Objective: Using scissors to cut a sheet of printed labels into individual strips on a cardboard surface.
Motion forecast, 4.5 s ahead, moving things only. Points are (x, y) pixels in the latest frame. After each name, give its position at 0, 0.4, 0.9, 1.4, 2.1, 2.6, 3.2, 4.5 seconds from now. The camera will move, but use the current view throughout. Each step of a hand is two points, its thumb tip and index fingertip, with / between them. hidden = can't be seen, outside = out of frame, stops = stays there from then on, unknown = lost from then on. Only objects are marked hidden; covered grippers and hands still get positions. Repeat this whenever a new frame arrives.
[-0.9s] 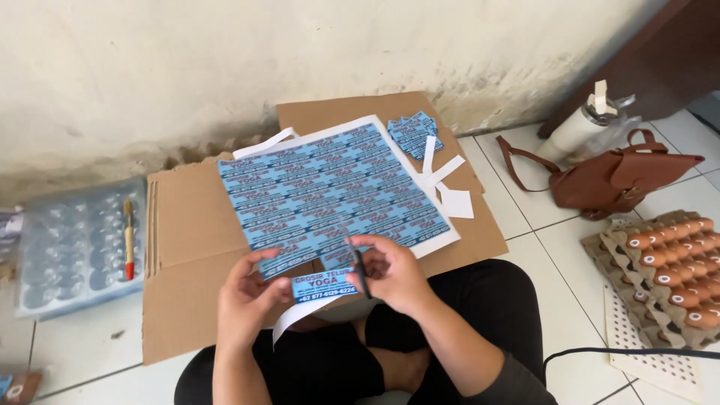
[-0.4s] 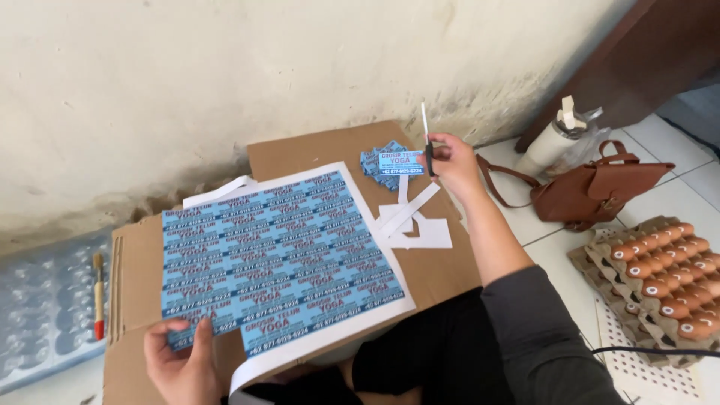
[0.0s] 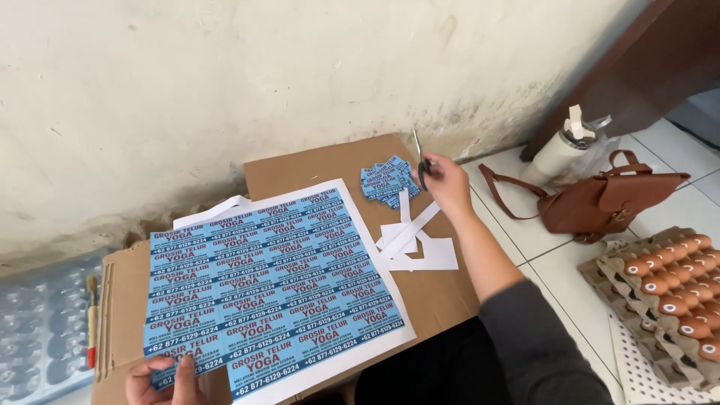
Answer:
sheet of blue printed labels: (264, 287) (259, 291) (252, 300) (242, 304) (253, 283) (262, 283) (263, 272) (256, 269)
black-handled scissors: (421, 161) (412, 266) (400, 262) (428, 347) (423, 322) (364, 372) (332, 349) (338, 392)
bunch of white paper scraps: (414, 242) (408, 259) (411, 283) outside stops
left hand: (185, 352)/(170, 361) (174, 362)/(158, 373) (179, 370)/(161, 377) (179, 371)/(156, 382) (189, 361)/(163, 358) (197, 358)/(176, 350) (227, 349)/(192, 328) (236, 348)/(195, 323)
right hand: (413, 174)/(421, 156) (422, 279)/(407, 252) (409, 274)/(395, 249) (423, 369)/(412, 331) (415, 341)/(416, 305) (366, 382)/(353, 354) (325, 366)/(310, 326) (335, 398)/(320, 372)

